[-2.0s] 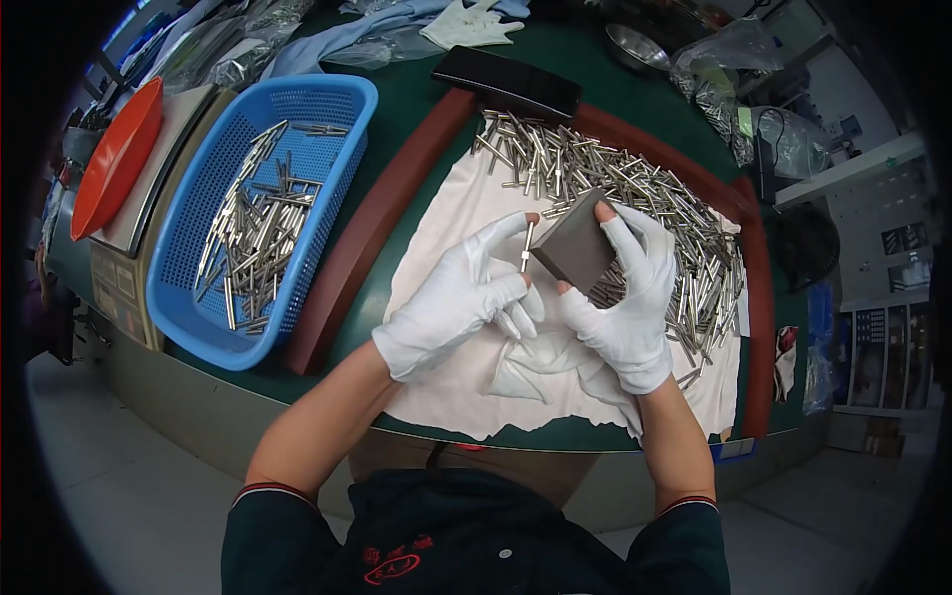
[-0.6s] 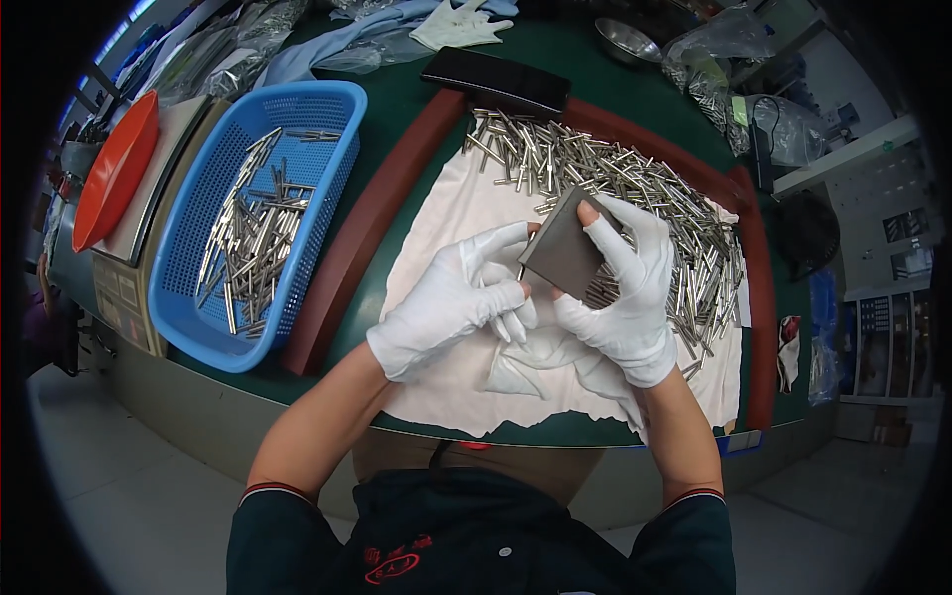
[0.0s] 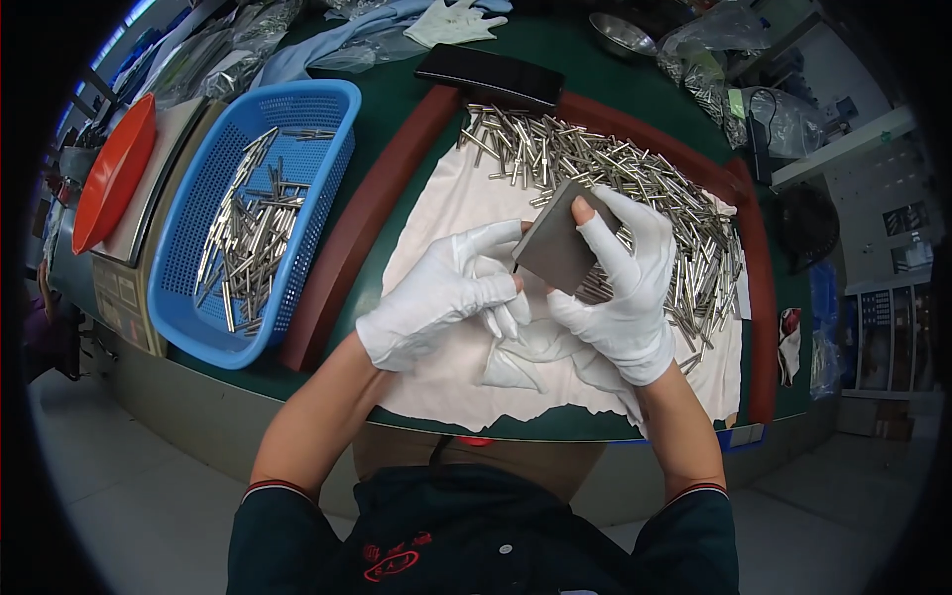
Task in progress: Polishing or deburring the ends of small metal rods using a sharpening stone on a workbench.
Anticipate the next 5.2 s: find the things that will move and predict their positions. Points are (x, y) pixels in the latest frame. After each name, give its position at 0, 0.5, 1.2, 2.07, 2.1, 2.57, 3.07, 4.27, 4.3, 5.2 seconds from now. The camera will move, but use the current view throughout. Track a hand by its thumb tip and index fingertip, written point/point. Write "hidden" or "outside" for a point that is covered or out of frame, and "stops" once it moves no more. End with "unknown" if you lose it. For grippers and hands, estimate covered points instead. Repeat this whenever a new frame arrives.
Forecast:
dark grey sanding block: (559, 239) (569, 235) (628, 208) (585, 238) (587, 237) (564, 238) (621, 220) (584, 241) (580, 240) (589, 236)
small metal rod: (516, 263) (509, 228) (511, 230) (517, 241) (517, 241) (523, 266) (516, 237) (517, 256) (518, 259) hidden
left hand: (521, 282)/(524, 232) (522, 264)/(523, 212) (520, 262)/(518, 200) (519, 273)/(526, 219) (518, 272)/(525, 218) (522, 284)/(530, 227) (517, 266)/(522, 210) (519, 280)/(526, 275) (521, 280)/(527, 276) (487, 350)/(494, 344)
right hand: (559, 285)/(574, 199) (569, 272)/(580, 204) (608, 236)/(660, 171) (577, 270)/(598, 189) (580, 268)/(602, 189) (559, 278)/(579, 192) (605, 254)/(634, 180) (549, 271)/(578, 186) (548, 272)/(580, 187) (549, 252)/(593, 188)

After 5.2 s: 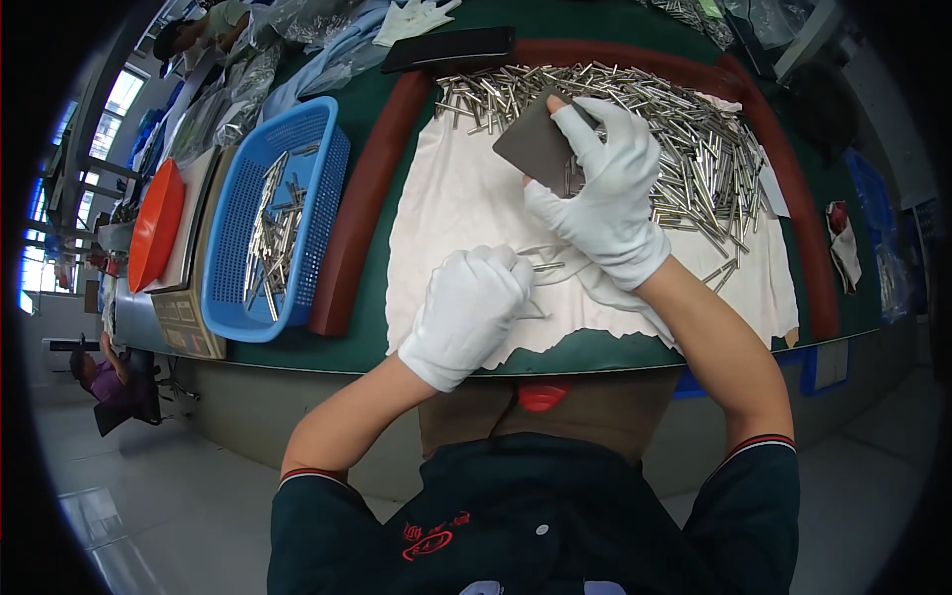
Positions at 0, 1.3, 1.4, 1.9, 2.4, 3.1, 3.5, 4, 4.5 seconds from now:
dark grey sanding block: (538, 144) (492, 208) (500, 223) (485, 211) stops
white glove with cut fingertips: hidden hidden hidden hidden (491, 264) (517, 268) (554, 286) (618, 202) (616, 203)
left hand: (502, 292)/(506, 284) (326, 239)/(366, 187) (322, 232)/(372, 182) (377, 211)/(453, 160) (406, 237)/(514, 145) (538, 213)/(580, 185) (600, 302)/(606, 218) (206, 552)/outside unknown
right hand: (536, 184)/(547, 107) (525, 251)/(502, 169) (522, 258)/(506, 179) (496, 237)/(512, 230) (564, 133)/(551, 133) (593, 142)/(595, 143) (629, 114)/(630, 121) (663, 98)/(648, 101) (658, 104)/(639, 95)

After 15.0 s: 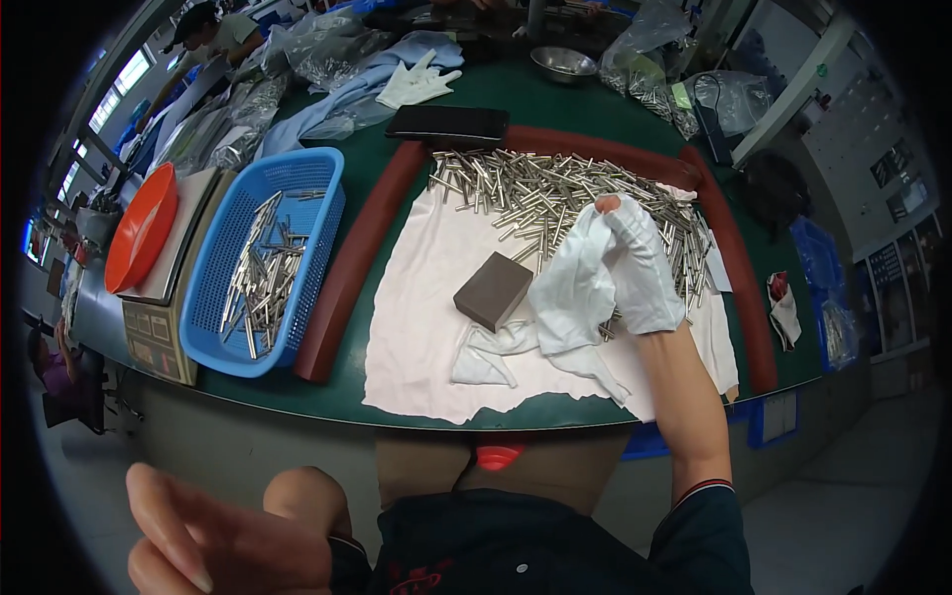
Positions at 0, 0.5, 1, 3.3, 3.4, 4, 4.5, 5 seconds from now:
white glove with cut fingertips: (573, 289) (572, 287) (594, 272) (601, 197) (601, 197) (593, 183) (580, 179) (593, 186)
right hand: (608, 203)/(598, 201) (610, 202)/(600, 198) (653, 191)/(636, 187) (612, 193)/(604, 189) (611, 195)/(603, 188) (597, 235)/(609, 199) (590, 240)/(594, 230) (565, 251)/(573, 248)

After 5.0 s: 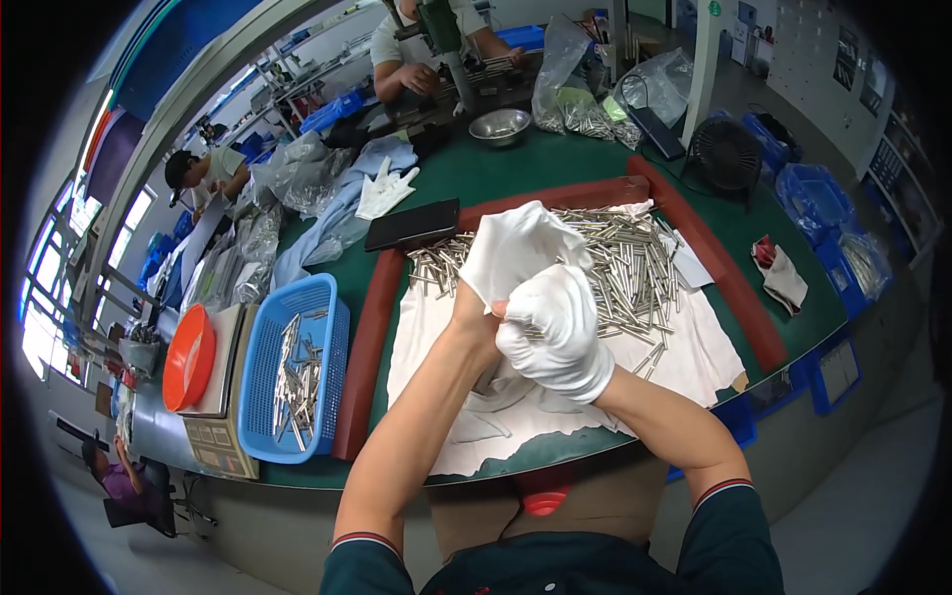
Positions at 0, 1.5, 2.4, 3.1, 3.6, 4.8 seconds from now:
dark grey sanding block: (488, 375) (488, 375) (488, 375) (463, 358) (565, 195) (573, 254)
white glove with cut fingertips: (515, 250) (462, 288) hidden hidden hidden hidden
left hand: (509, 215)/(548, 219) (428, 165)/(515, 160) (398, 279)/(431, 209) (387, 443)/(387, 435) (385, 453)/(388, 445) (467, 326)/(470, 314)
right hand: (507, 314)/(502, 312) (412, 472)/(413, 466) (464, 422)/(475, 420) (472, 368)/(482, 319) (558, 223)/(597, 149) (571, 294)/(607, 210)

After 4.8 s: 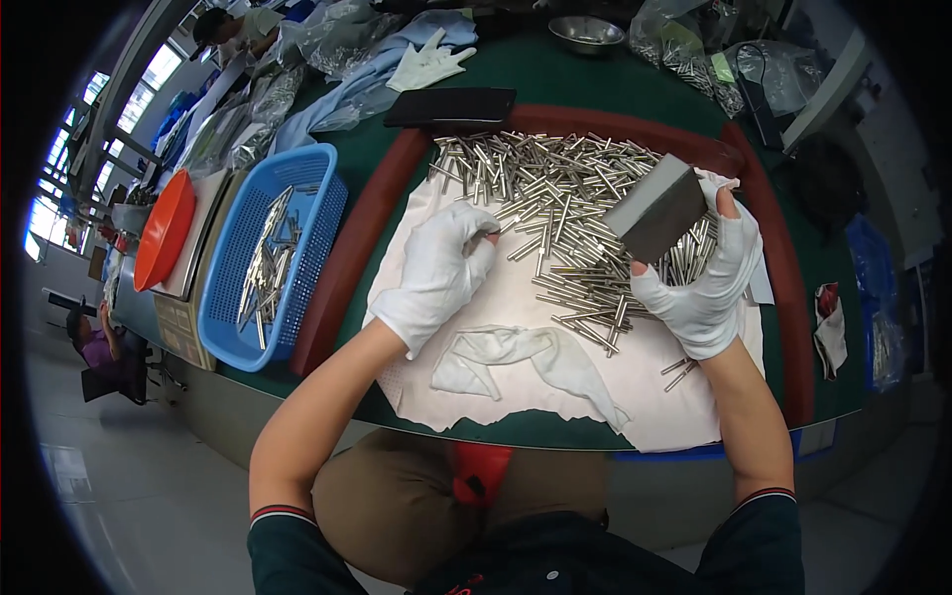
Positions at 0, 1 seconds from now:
dark grey sanding block: (656, 210) (642, 185)
left hand: (484, 245)/(493, 231) (497, 229)/(490, 220)
right hand: (628, 253)/(721, 178) (623, 230)/(688, 143)

